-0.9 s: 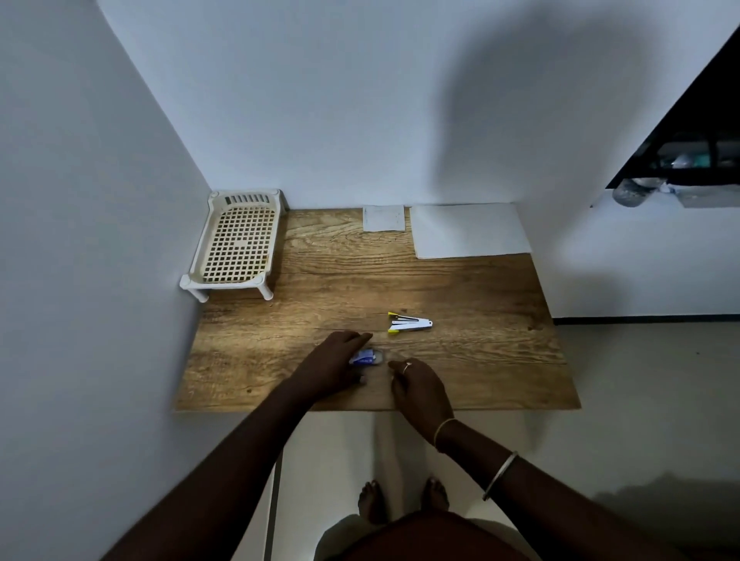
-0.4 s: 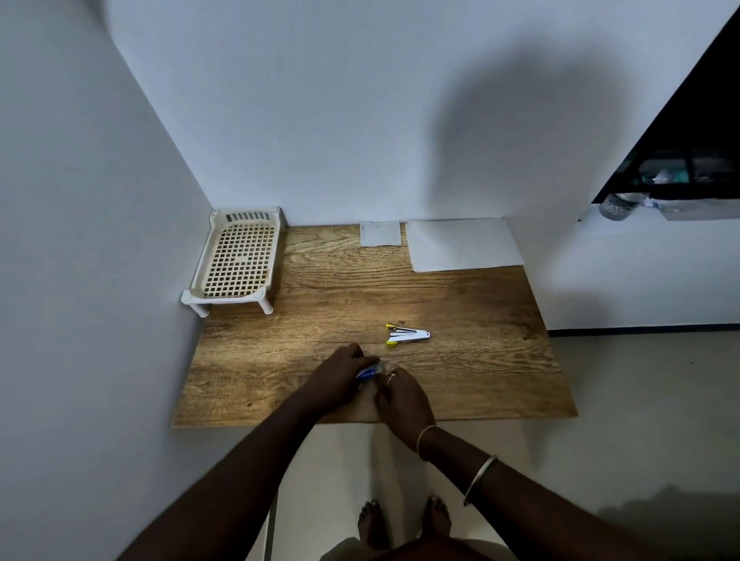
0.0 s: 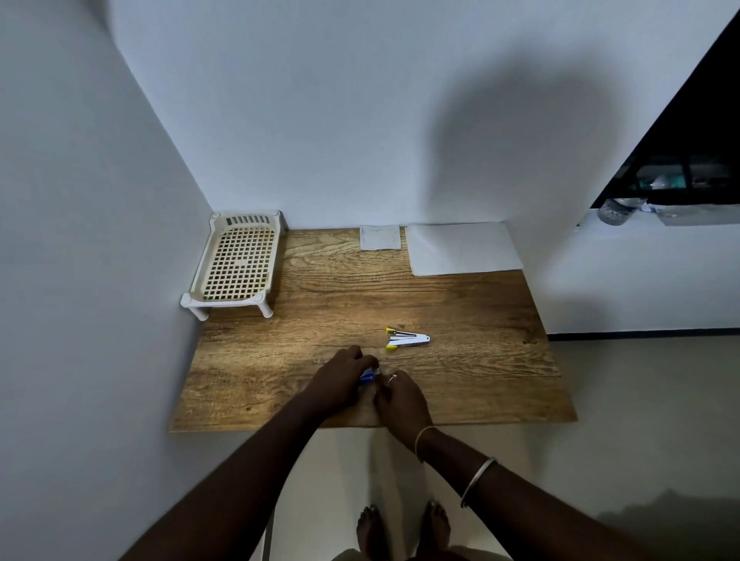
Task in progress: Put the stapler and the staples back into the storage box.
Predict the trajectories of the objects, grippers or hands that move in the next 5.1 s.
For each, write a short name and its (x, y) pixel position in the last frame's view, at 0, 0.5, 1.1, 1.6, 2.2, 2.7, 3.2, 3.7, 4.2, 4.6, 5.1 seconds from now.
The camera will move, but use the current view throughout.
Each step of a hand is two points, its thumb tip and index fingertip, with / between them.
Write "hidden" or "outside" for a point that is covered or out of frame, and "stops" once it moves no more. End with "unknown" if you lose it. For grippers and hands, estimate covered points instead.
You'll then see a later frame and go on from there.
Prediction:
white and yellow stapler: (407, 339) (407, 339) (407, 339) (407, 339) (407, 339) (407, 339) (406, 333) (406, 327) (405, 321) (372, 258) (288, 232)
small blue staple box: (369, 375) (369, 335) (375, 328) (378, 324) (380, 327) (398, 352) (406, 334) (408, 335) (405, 319) (376, 257) (293, 232)
left hand: (358, 384)/(376, 363) (366, 348)/(376, 325) (364, 344)/(380, 306) (366, 339)/(382, 318) (367, 344)/(384, 324) (387, 364)/(394, 337) (398, 341)/(402, 311) (399, 349)/(406, 305) (397, 332)/(401, 281) (367, 271)/(368, 252) (287, 250)/(287, 231)
right hand: (380, 390)/(376, 384) (382, 343)/(379, 335) (387, 328)/(387, 324) (390, 324)/(388, 319) (388, 337)/(391, 324) (408, 364)/(401, 339) (414, 341)/(410, 322) (412, 341)/(410, 314) (410, 329)/(407, 306) (385, 268)/(379, 247) (303, 247)/(296, 228)

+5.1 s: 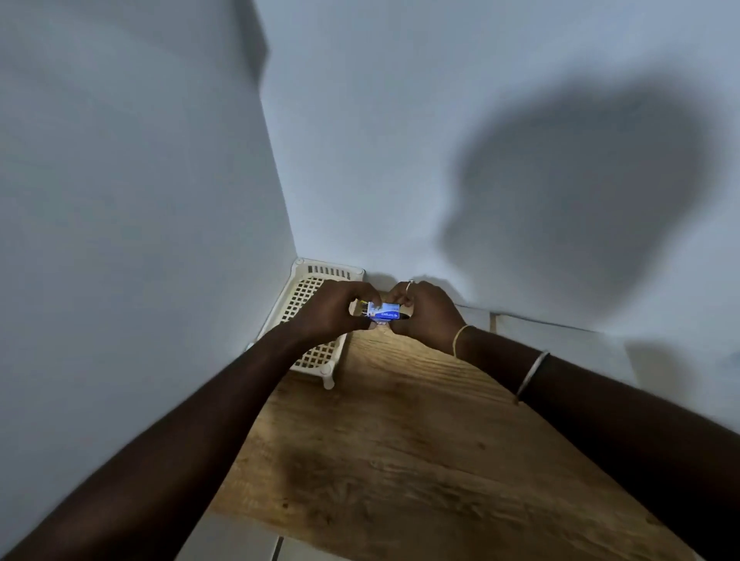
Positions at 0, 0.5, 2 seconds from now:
white and yellow stapler: (379, 311) hidden (325, 294)
small blue staple box: (384, 311) (324, 288) (315, 329)
left hand: (373, 330)/(378, 309) (317, 302)/(318, 287) (307, 339)/(312, 319)
right hand: (391, 331)/(387, 307) (328, 300)/(329, 284) (311, 339)/(323, 322)

